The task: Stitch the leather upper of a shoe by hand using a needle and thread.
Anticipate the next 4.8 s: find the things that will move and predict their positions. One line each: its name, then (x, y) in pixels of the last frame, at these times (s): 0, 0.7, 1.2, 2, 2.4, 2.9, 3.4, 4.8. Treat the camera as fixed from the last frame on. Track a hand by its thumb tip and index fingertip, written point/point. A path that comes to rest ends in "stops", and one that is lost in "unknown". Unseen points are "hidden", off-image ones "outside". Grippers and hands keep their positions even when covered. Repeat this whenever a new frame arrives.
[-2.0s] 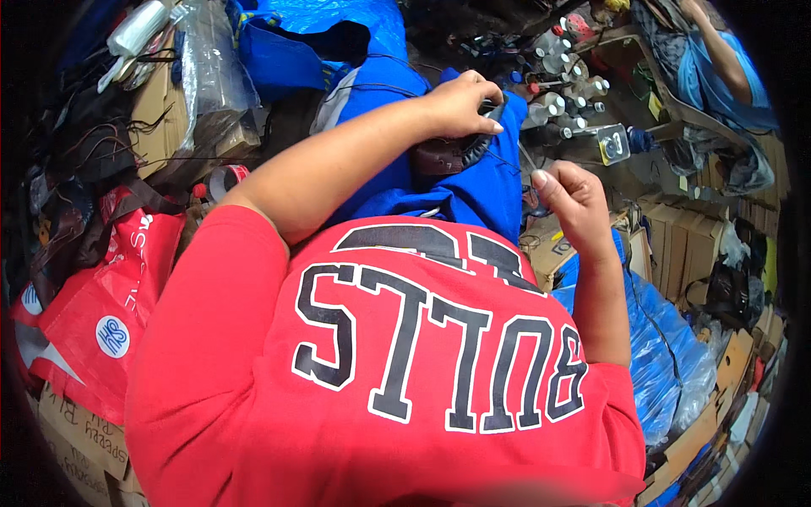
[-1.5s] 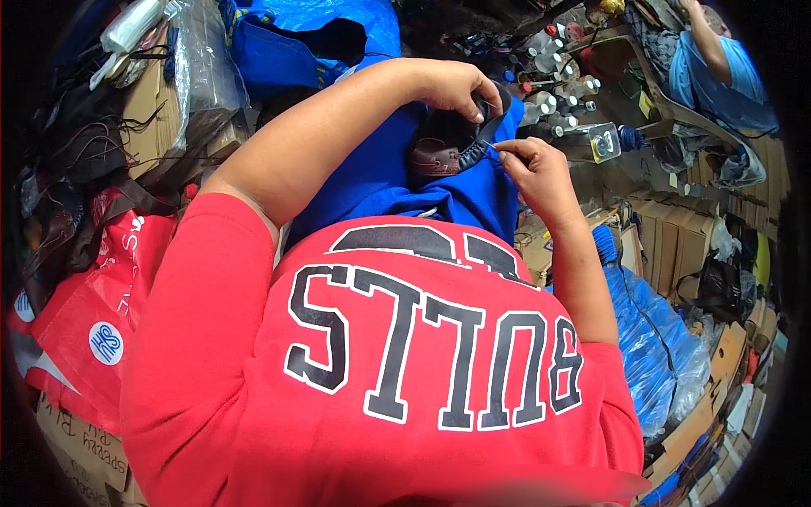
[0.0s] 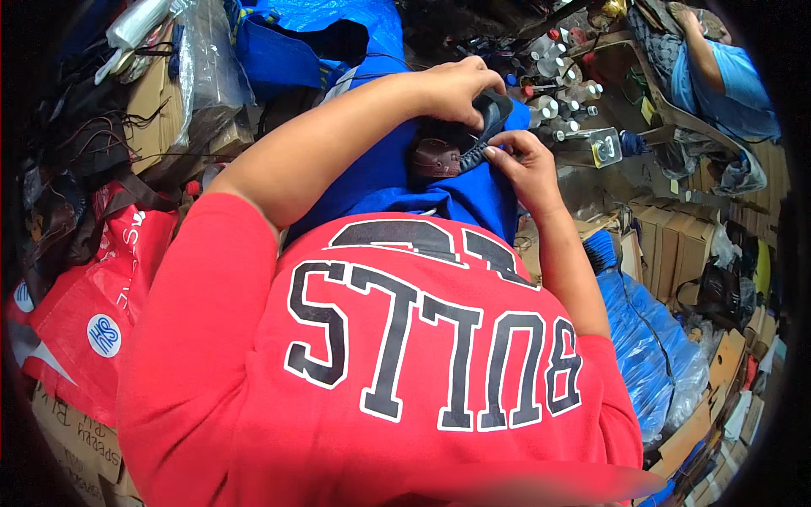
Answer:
long dark stitching thread: hidden (463, 130) (366, 107) (366, 104) (363, 104) (369, 94) (359, 105) (401, 65)
left hand: (471, 111)/(491, 102) (426, 134)/(432, 128) (450, 135)/(460, 132) (450, 132)/(464, 130) (449, 132)/(463, 132) (463, 134)/(474, 133) (458, 137)/(462, 125) (437, 130)/(437, 124)
right hand: (487, 153)/(488, 143) (491, 170)/(488, 151) (495, 168)/(488, 150) (497, 156)/(487, 145) (498, 156)/(487, 146) (495, 156)/(485, 143) (488, 149)/(485, 137) (506, 155)/(500, 147)

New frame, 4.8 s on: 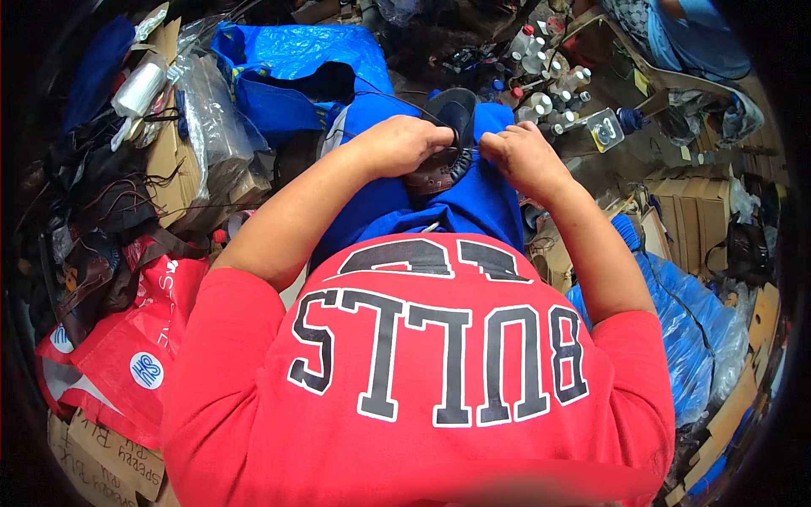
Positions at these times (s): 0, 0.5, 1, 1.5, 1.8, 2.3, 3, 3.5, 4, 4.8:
brown and black leather shoe: (454, 142) (445, 145) (445, 145) (445, 145) (445, 145) (442, 154) (442, 151) (444, 150) (440, 149) (443, 140)
long dark stitching thread: (387, 96) (475, 140) (376, 132) (466, 139) (373, 134) hidden hidden hidden hidden (473, 145)
left hand: (431, 150)/(431, 144) (462, 114)/(464, 121) (75, 136)/(69, 136) (407, 145)/(397, 139) (258, 124)/(252, 136) (472, 152)/(472, 116) (467, 146)/(465, 138) (462, 147)/(472, 140) (456, 131)/(465, 108) (340, 80)/(350, 86)
right hand: (502, 160)/(494, 154) (512, 90)/(497, 95) (683, 226)/(684, 220) (495, 169)/(497, 167) (576, 174)/(577, 186) (503, 148)/(500, 141) (488, 153)/(486, 147) (486, 160)/(481, 151) (484, 151)/(474, 146) (497, 144)/(506, 143)

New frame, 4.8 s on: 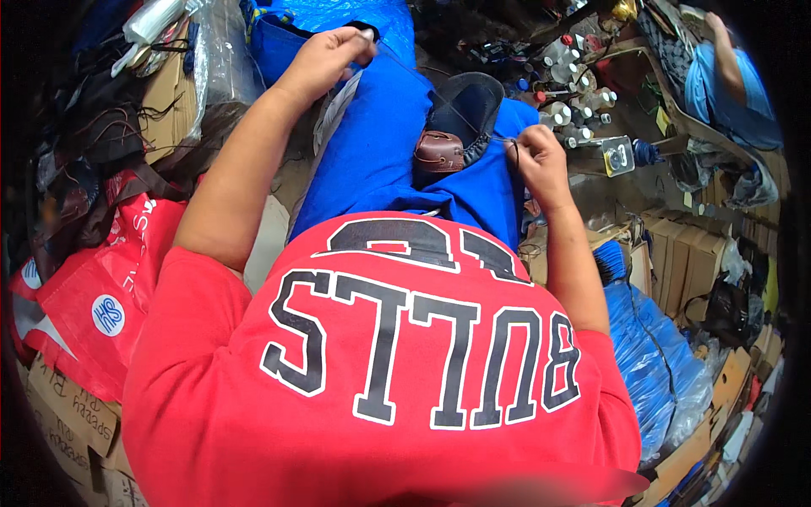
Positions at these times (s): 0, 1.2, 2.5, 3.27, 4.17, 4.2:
brown and black leather shoe: (456, 124) (471, 124) (467, 138) stops
metal sewing needle: hidden hidden (501, 144) (493, 144) (481, 137) (481, 137)
long dark stitching thread: (488, 137) (401, 85) hidden hidden hidden hidden
left hand: (365, 40)/(374, 48) (439, 160)/(442, 142) (493, 126)/(507, 113) (476, 133)/(504, 125) (468, 114)/(500, 108) (461, 100)/(496, 95)
right hand: (511, 141)/(520, 143) (491, 111)/(502, 97) (512, 165)/(508, 148) (501, 154)/(500, 142) (494, 149)/(495, 141) (495, 151)/(496, 141)

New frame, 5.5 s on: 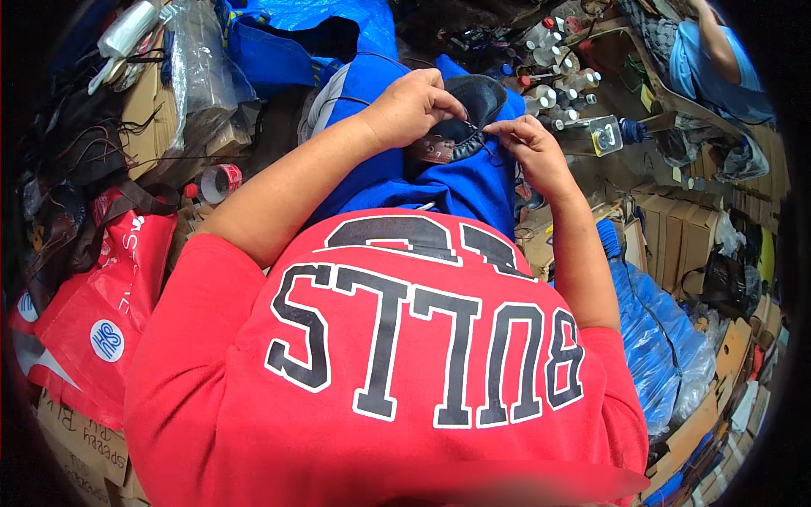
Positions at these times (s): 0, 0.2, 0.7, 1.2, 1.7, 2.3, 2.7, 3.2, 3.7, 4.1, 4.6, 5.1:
metal sewing needle: (476, 129) (477, 129) (478, 129) (479, 127) (484, 127) (491, 131) (497, 133) (500, 133) hidden hidden hidden hidden
long dark stitching thread: (361, 101) (361, 101) (362, 100) (365, 92) (356, 106) (483, 138) (493, 151) (505, 125) (389, 59) (433, 82) (432, 94) (384, 101)
left hand: (446, 115)/(462, 115) (446, 115)/(463, 115) (447, 116)/(463, 116) (456, 122)/(470, 120) (460, 127)/(465, 118) (453, 121)/(449, 114) (460, 126)/(463, 120) (462, 128)/(462, 123) (449, 126)/(449, 120) (339, 68)/(337, 74) (319, 90)/(319, 81) (258, 50)/(264, 23)

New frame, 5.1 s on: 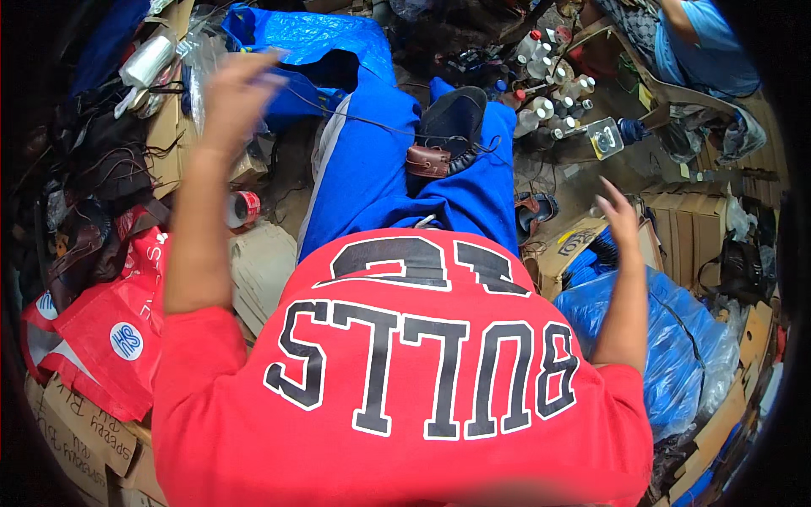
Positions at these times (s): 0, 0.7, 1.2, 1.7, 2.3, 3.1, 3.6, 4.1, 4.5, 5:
long dark stitching thread: (380, 124) (406, 130) hidden hidden hidden (448, 137) (460, 132) (491, 140) (353, 128) (353, 128)
left hand: (263, 85)/(266, 61) (309, 92)/(304, 74) (470, 141)/(469, 121) (471, 139)/(466, 127) (459, 143)/(471, 137) (410, 148)/(416, 121) (365, 43)/(362, 77) (328, 57)/(337, 72) (448, 175)/(451, 152) (461, 137)/(465, 112)
right hand: (597, 202)/(601, 182) (573, 170)/(567, 162) (499, 142)/(493, 134) (487, 146)/(483, 139) (488, 159)/(481, 149) (487, 160)/(486, 151) (546, 108)/(535, 124) (558, 173)/(550, 170) (470, 119)/(476, 100) (481, 132)/(500, 126)

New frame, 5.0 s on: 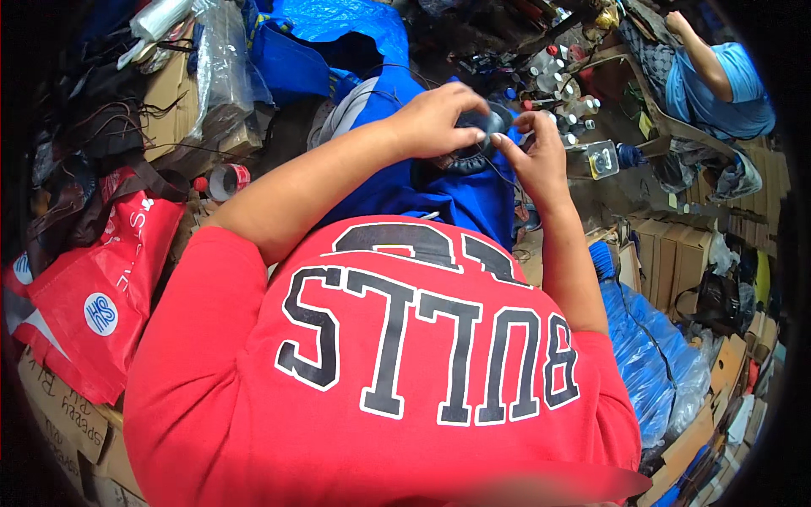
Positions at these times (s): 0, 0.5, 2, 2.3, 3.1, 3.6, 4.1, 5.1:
metal sewing needle: hidden (495, 176) (496, 155) (495, 154) (480, 147) (484, 149) stops
long dark stitching thread: (499, 172) (381, 107) hidden hidden (465, 138) (381, 109) (380, 107) (388, 71)
left hand: (475, 140)/(484, 116) (498, 150)/(502, 128) (491, 143)/(504, 136) (490, 143)/(507, 136) (447, 139)/(454, 132) (456, 140)/(470, 137) (459, 140)/(472, 139) (453, 137)/(473, 140)
right hand: (495, 138)/(514, 136) (502, 184)/(519, 199) (508, 168)/(500, 158) (504, 164)/(498, 154) (492, 180)/(488, 157) (507, 167)/(495, 153) stops

